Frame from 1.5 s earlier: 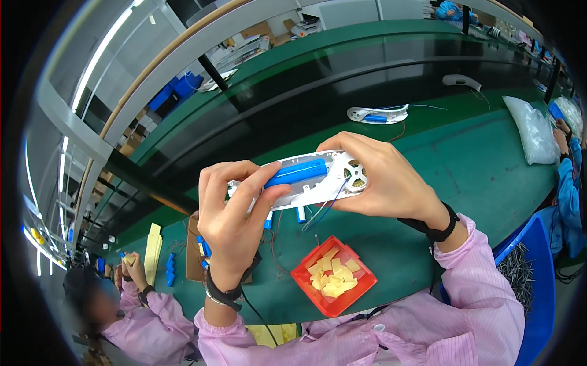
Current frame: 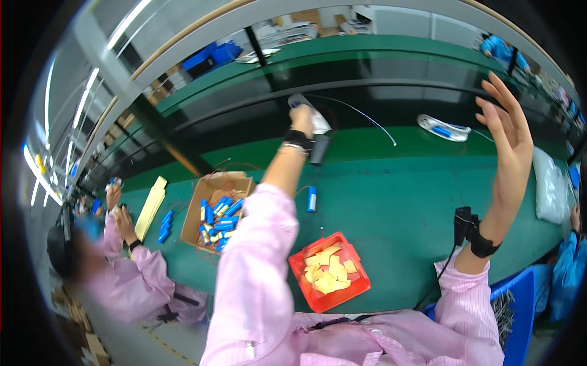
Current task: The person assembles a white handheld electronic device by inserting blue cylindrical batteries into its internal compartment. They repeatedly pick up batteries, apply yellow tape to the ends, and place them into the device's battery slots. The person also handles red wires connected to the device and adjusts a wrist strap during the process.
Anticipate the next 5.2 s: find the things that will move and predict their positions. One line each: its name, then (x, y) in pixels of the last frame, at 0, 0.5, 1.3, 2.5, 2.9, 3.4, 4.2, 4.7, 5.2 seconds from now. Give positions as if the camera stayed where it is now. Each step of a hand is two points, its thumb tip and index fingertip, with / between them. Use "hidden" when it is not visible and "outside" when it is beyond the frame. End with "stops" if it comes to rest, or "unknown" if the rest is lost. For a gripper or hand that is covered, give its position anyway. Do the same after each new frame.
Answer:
white plastic device shell: (313, 116) (389, 123) stops
blue cylindrical battery with red wire: hidden hidden (213, 155) (336, 145) (336, 150) (334, 147) (414, 108) (375, 149) (350, 194)
yellow tape backing piece: hidden hidden hidden hidden (331, 146) (270, 153) hidden hidden hidden
red plastic bin of yellow scraps: (328, 272) (328, 272) (328, 272) (328, 272) (328, 272) (328, 272) (332, 267) (395, 270) (395, 270)
left hand: (306, 106)/(309, 102) (272, 153)/(272, 157) (213, 150)/(210, 151) (328, 144)/(326, 137) (322, 141)/(323, 139) (253, 147)/(265, 145) (308, 251)/(303, 239) (335, 221)/(330, 217) (308, 243)/(309, 250)
right hand: (488, 108)/(491, 80) (471, 108)/(467, 87) (445, 109)/(436, 97) (338, 156)/(337, 135) (339, 152)/(336, 123) (342, 145)/(338, 120) (426, 104)/(415, 91) (386, 143)/(376, 129) (362, 194)/(357, 186)

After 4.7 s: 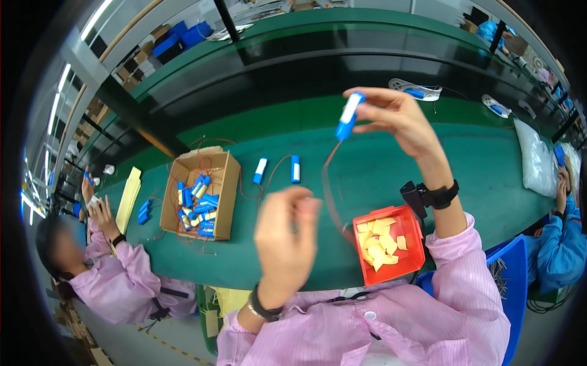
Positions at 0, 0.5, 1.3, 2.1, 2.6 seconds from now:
blue cylindrical battery with red wire: (349, 115) (324, 168) (313, 174) stops
blue cylindrical battery with red wire: hidden hidden (208, 203) (319, 152) (327, 153)
left hand: (310, 201)/(305, 196) (284, 227)/(286, 234) (207, 207)/(208, 195) (301, 161)/(306, 146) (313, 161)/(312, 151)
right hand: (363, 108)/(349, 93) (337, 167)/(331, 158) (340, 147)/(323, 130) (330, 164)/(313, 134) (329, 168)/(317, 136)

